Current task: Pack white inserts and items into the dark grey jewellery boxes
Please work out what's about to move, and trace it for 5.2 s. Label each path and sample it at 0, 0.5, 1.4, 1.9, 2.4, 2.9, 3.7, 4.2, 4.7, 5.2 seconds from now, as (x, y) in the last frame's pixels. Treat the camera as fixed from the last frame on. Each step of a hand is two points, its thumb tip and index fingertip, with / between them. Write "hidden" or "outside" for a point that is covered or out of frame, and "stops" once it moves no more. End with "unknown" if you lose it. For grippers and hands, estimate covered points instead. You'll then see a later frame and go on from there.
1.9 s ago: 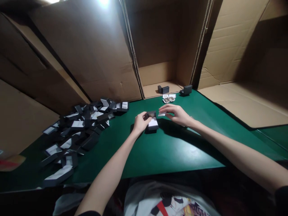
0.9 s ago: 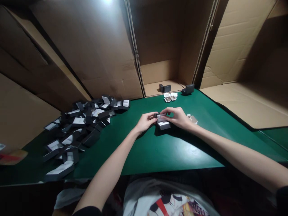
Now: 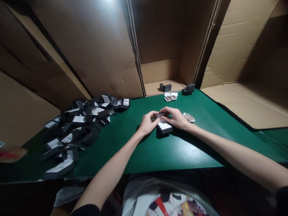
dark grey jewellery box: (165, 125) (164, 125) (134, 113) (123, 113) stops
dark grey jewellery box: (189, 89) (189, 89) (189, 89) (189, 89) (189, 89) (187, 90) (165, 116) (169, 111) (167, 112) (169, 110)
white padded insert: (189, 118) (189, 118) (189, 118) (189, 118) (189, 118) (186, 119) (147, 107) (150, 106) (149, 108) (157, 112)
left hand: (159, 119)/(160, 115) (159, 120)/(160, 116) (130, 113)/(133, 106) (160, 123)/(163, 116) (165, 128)/(168, 117) (181, 138)/(189, 127) (148, 111)/(148, 105) (148, 111)/(149, 102) (149, 111)/(149, 106) (156, 115)/(156, 103)
right hand: (162, 118)/(160, 114) (164, 120)/(160, 115) (164, 116)/(162, 111) (182, 103)/(180, 101) (175, 104)/(171, 104) (182, 94)/(190, 82) (169, 118)/(170, 106) (177, 108)/(177, 108) (172, 122)/(172, 120) (173, 119)/(172, 118)

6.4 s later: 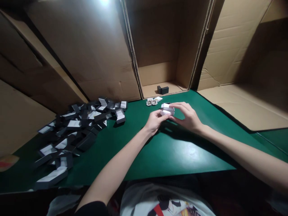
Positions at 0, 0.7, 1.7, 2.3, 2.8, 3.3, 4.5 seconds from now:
white padded insert: (167, 109) (176, 106) stops
white padded insert: (152, 102) (153, 102) (142, 113) (144, 112) stops
white folded liner: hidden hidden (160, 108) (158, 110) (166, 109) (172, 109) (168, 116)
left hand: (172, 115)/(170, 113) (152, 101)/(153, 98) (159, 113)/(159, 111) (157, 111)/(155, 112) (162, 107)/(161, 110) (168, 115)/(168, 105) (163, 114)/(163, 116)
right hand: (171, 117)/(170, 108) (179, 109)/(178, 106) (177, 109)/(175, 105) (173, 118)/(169, 120) (174, 113)/(172, 108) (176, 110)/(179, 108) (174, 116)/(173, 116)

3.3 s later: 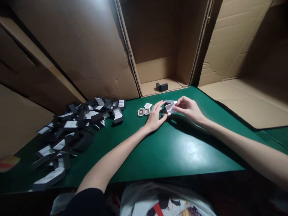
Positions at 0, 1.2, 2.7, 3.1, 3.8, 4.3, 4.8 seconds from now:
white folded liner: (170, 108) (165, 115) (170, 108) (168, 110) stops
left hand: (166, 114)/(166, 103) (161, 113)/(161, 116) (168, 115)/(163, 105) (168, 119)/(164, 103) (167, 118)/(161, 110) (165, 116)/(165, 113) (165, 118)/(167, 115)
right hand: (174, 109)/(178, 106) (172, 115)/(170, 116) (174, 109)/(177, 106) (174, 110)/(172, 111) (179, 115)/(167, 113) (178, 113)/(169, 112) (175, 115)/(166, 114)

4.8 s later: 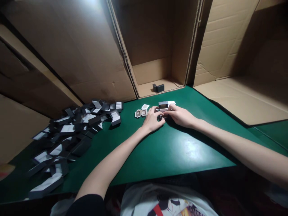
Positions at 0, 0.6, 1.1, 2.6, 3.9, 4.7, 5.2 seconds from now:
dark grey jewellery box: (164, 109) (163, 109) (162, 108) (160, 113) (163, 113) (166, 110) (167, 112)
white padded insert: (171, 104) (171, 104) (171, 104) (169, 109) (165, 117) stops
left hand: (163, 119)/(164, 116) (163, 119)/(164, 117) (161, 115)/(162, 114) (160, 113)/(157, 112) (166, 123)/(162, 114) (165, 119)/(162, 118) (163, 118)/(162, 116)
right hand: (172, 115)/(164, 115) (172, 114)/(166, 114) (172, 115)/(165, 115) (171, 112)/(172, 108) (167, 121)/(164, 117) (168, 114)/(167, 114) (167, 115)/(168, 113)

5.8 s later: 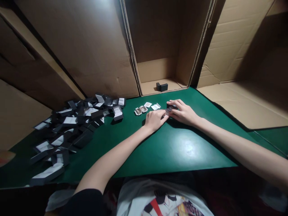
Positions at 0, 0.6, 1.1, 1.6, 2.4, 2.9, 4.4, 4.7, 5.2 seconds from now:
dark grey jewellery box: (170, 111) (170, 109) (169, 109) (169, 109) (168, 109) (169, 110) (159, 113) stops
white padded insert: (166, 115) (167, 113) (167, 112) (168, 113) (170, 114) (171, 114) (161, 117) stops
white padded insert: (140, 110) (140, 110) (140, 110) (140, 110) (140, 110) (140, 110) (143, 108) (158, 111) (162, 115)
left hand: (167, 117)/(164, 117) (169, 122)/(171, 115) (169, 120)/(170, 115) (168, 120)/(169, 117) (168, 119)/(168, 116) (167, 121)/(170, 115) (145, 111)/(143, 105) (160, 116)/(161, 108) (163, 117)/(164, 113)
right hand: (170, 114)/(171, 113) (172, 111)/(174, 112) (170, 113)/(172, 110) (172, 109)/(172, 110) (170, 111)/(173, 109) (177, 108)/(175, 108) (169, 118)/(165, 118) (165, 120)/(163, 108) (167, 120)/(162, 112)

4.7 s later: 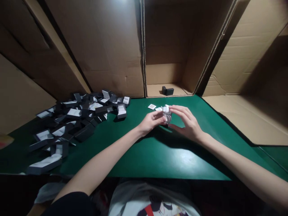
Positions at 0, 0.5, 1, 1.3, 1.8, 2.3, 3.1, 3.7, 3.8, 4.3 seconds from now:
dark grey jewellery box: (167, 116) (169, 114) (169, 114) (169, 114) (169, 114) (164, 115) (161, 116) (159, 118) (159, 118) (164, 121)
white padded insert: (165, 120) (165, 120) (165, 120) (165, 120) (165, 120) (160, 119) (159, 121) (159, 123) (158, 123) (164, 125)
white padded insert: (166, 114) (170, 118) (183, 108) stops
white lid card: (152, 107) (152, 107) (152, 107) (152, 107) (153, 107) (157, 109) (167, 115) (165, 116) stops
left hand: (167, 119)/(168, 112) (169, 121)/(170, 117) (156, 117)/(161, 116) (153, 118)/(156, 110) (156, 117)/(158, 108) (152, 114)/(154, 110) (164, 117)/(164, 117) (158, 113)/(161, 110) (155, 114)/(158, 106) (159, 118)/(163, 109)
right hand: (171, 124)/(171, 111) (173, 124)/(170, 115) (183, 112)/(184, 107) (181, 114)/(182, 109) (176, 119)/(175, 119) (169, 128)/(163, 121) (168, 122)/(167, 120) (171, 118)/(171, 118) (171, 117)/(171, 118) (172, 118)/(170, 116)

